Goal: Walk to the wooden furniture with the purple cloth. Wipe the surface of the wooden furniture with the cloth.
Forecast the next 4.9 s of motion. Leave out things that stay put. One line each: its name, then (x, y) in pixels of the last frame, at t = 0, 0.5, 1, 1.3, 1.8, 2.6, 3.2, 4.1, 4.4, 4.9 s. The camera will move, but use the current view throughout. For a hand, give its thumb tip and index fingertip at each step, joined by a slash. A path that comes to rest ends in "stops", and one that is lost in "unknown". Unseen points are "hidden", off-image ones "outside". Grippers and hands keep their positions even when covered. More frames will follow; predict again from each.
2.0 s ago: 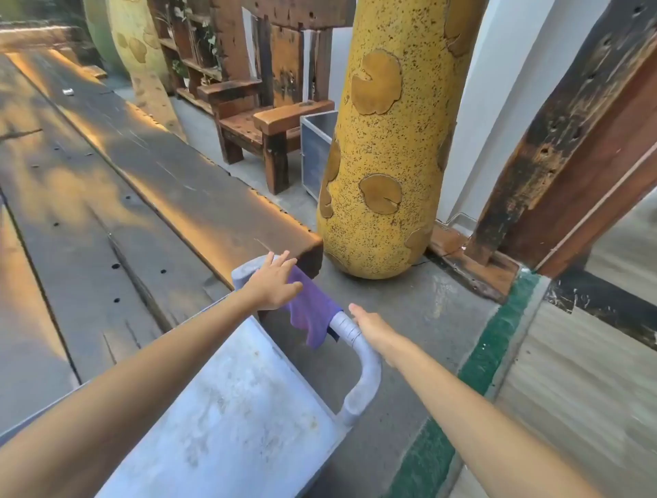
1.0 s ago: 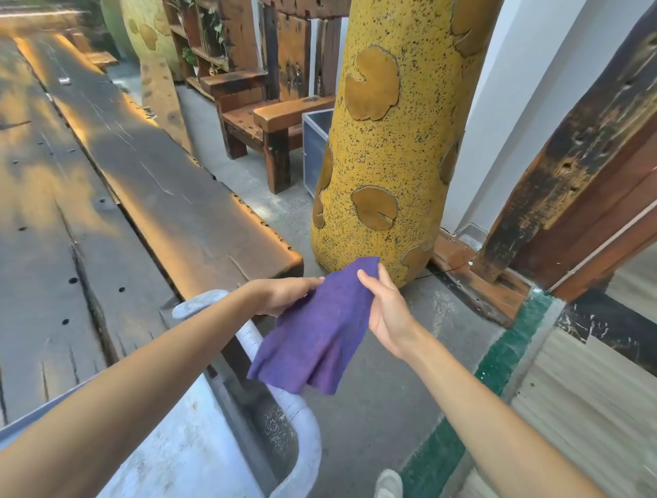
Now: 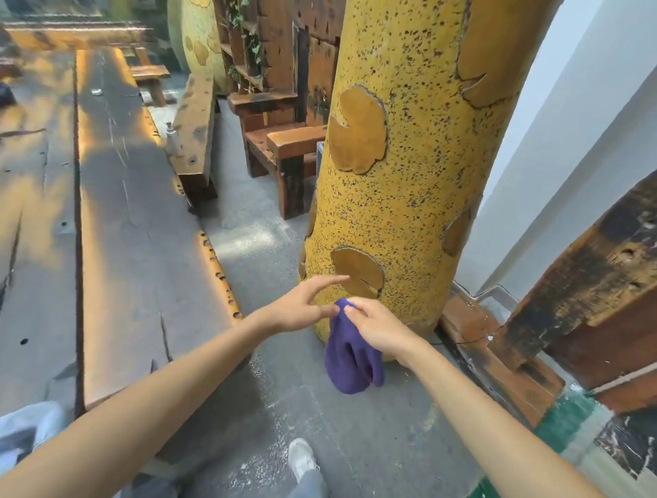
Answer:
purple cloth: (351, 357) (300, 236) (283, 197) (274, 175) (269, 155) (250, 97) (241, 81) (242, 53) (259, 34) outside
left hand: (336, 311)/(347, 282) (298, 219)/(293, 220) (281, 191)/(279, 188) (267, 172)/(274, 167) (268, 153)/(267, 153) (248, 93)/(247, 92) (234, 79)/(235, 76) (238, 48)/(236, 51) (254, 30)/(253, 33) outside
right hand: (348, 306)/(342, 317) (308, 215)/(299, 224) (282, 173)/(278, 178) (274, 159)/(268, 162) (277, 143)/(271, 144) (258, 90)/(264, 88) (250, 78)/(253, 78) (252, 50)/(254, 46) (268, 31)/(268, 31) outside

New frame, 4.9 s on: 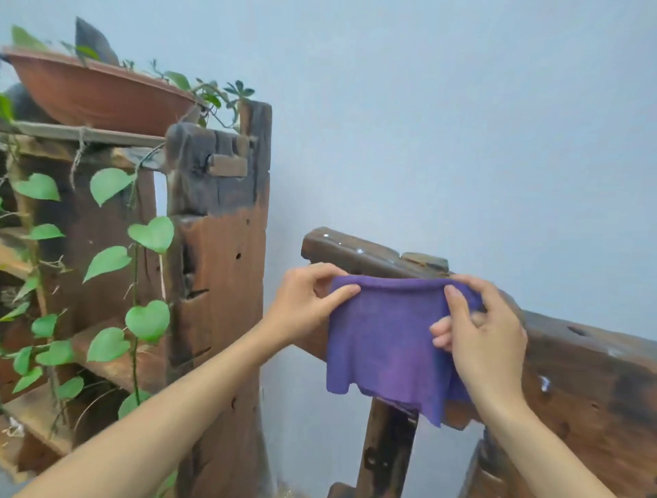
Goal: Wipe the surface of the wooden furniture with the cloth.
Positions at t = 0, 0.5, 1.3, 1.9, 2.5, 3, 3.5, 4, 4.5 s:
purple cloth: (395, 342) (345, 210) (391, 269) (474, 301) (385, 298) (329, 340) (448, 302) (352, 261) (405, 343)
left hand: (355, 288)/(353, 286) (310, 183)/(303, 198) (348, 211)/(343, 242) (338, 230)/(348, 233) (337, 231)/(338, 233) (336, 229)/(338, 234) (335, 228)/(338, 232) (335, 231)/(338, 233) (327, 226)/(338, 229)
right hand: (452, 290)/(449, 281) (353, 150)/(363, 137) (367, 239)/(378, 234) (477, 280)/(470, 292) (356, 285)/(383, 274) (331, 354)/(318, 342) (430, 302)/(438, 278) (327, 268)/(328, 242) (383, 358)/(376, 344)

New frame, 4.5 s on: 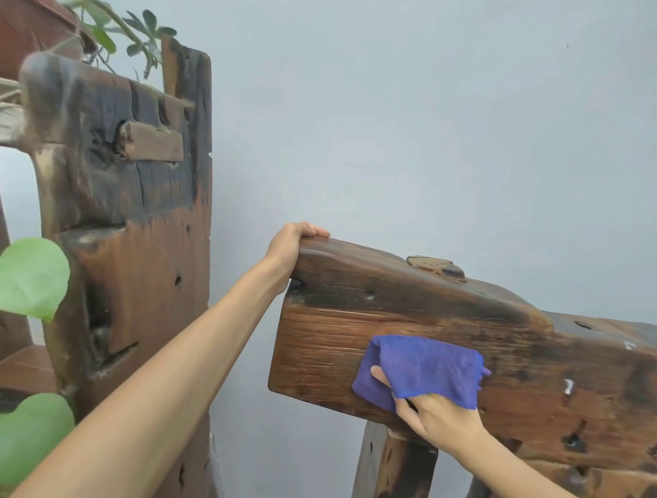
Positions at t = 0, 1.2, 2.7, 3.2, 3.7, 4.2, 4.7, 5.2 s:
purple cloth: (421, 370) (509, 320) (581, 377) (557, 423) (578, 355) (631, 412) outside outside
left hand: (313, 233)/(332, 238) (492, 277)/(449, 275) (536, 301)/(512, 301) (539, 303)/(515, 300) (544, 305)/(519, 312) (592, 319)/(544, 316) outside outside
right hand: (399, 393)/(384, 375) (510, 286)/(493, 279) (535, 382)/(566, 358) (560, 444)/(559, 431) (534, 342)/(532, 322) (593, 411)/(606, 390) outside outside

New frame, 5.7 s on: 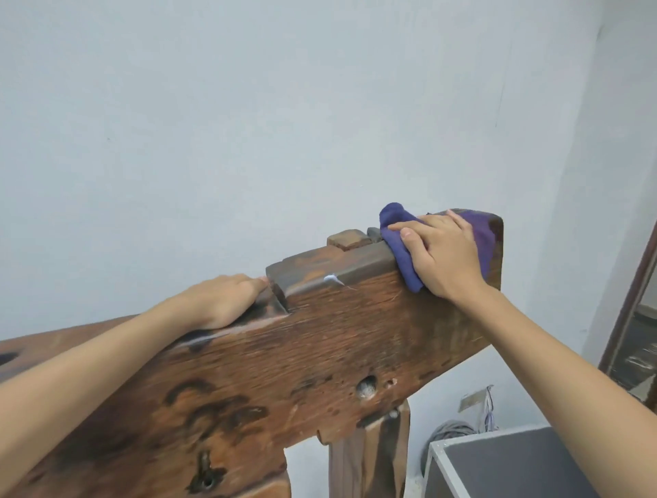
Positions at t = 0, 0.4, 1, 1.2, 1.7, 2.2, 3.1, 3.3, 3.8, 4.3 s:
purple cloth: (436, 244) (338, 279) (93, 368) outside outside hidden hidden hidden hidden hidden
left hand: (262, 275)/(261, 292) (225, 269)/(232, 293) outside outside unknown
right hand: (411, 225)/(393, 229) (291, 269)/(289, 263) outside/(29, 354) outside unknown

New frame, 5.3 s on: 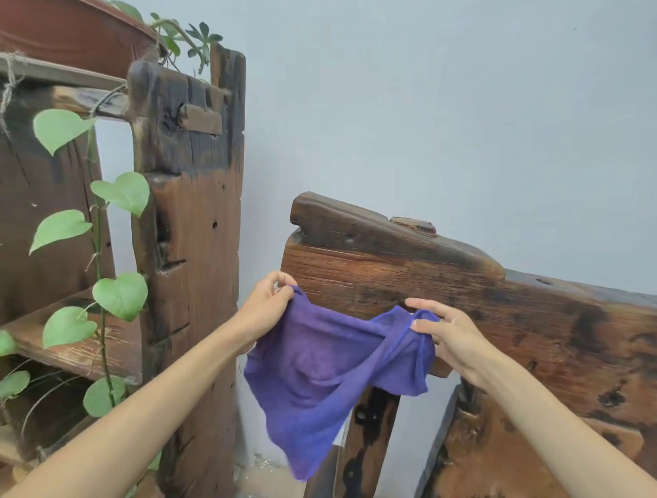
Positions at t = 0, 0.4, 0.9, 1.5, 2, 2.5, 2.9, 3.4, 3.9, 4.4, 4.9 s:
purple cloth: (328, 370) (390, 372) (335, 395) (377, 397) (329, 353) (298, 372) (341, 363) (345, 355) (359, 227) (330, 227) (312, 229)
left hand: (288, 294)/(295, 290) (389, 366)/(394, 325) (365, 306)/(371, 334) (376, 322)/(390, 326) (324, 285)/(342, 278) (284, 281)/(304, 289) (320, 359)/(317, 329) (320, 332)/(320, 287) (321, 178)/(334, 173) (279, 244)/(300, 252) (256, 285)/(280, 291)
right hand: (409, 328)/(403, 304) (371, 303)/(358, 288) (400, 304)/(386, 306) (382, 290)/(377, 293) (387, 332)/(368, 321) (335, 336)/(321, 337) (342, 329)/(342, 294) (378, 322)/(391, 300) (370, 181)/(393, 170) (311, 186)/(314, 202) (284, 259)/(292, 256)

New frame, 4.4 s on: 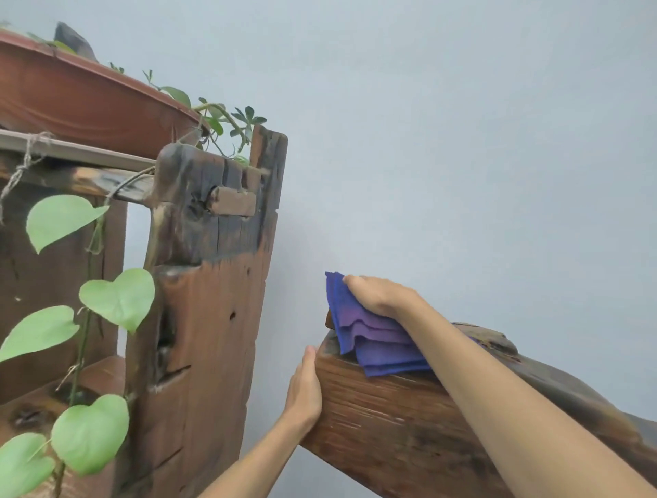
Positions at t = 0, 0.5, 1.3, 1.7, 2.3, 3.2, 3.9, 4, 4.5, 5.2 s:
purple cloth: (372, 331) (347, 326) (390, 354) (484, 371) (475, 369) (539, 409) (643, 444) (591, 429) outside outside
left hand: (306, 346)/(329, 354) (273, 399)/(301, 406) (289, 308)/(302, 321) (378, 273)/(363, 303) (370, 281)/(360, 295) (409, 302)/(388, 307) (444, 310)/(419, 318) (476, 314)/(449, 316) (510, 342)/(482, 327) (562, 348)/(524, 359)
right hand: (351, 280)/(351, 295) (310, 364)/(320, 359) (346, 370)/(328, 332) (434, 314)/(446, 345) (421, 340)/(426, 306) (467, 376)/(484, 346) (571, 387)/(570, 368) (527, 374)/(532, 348) outside outside

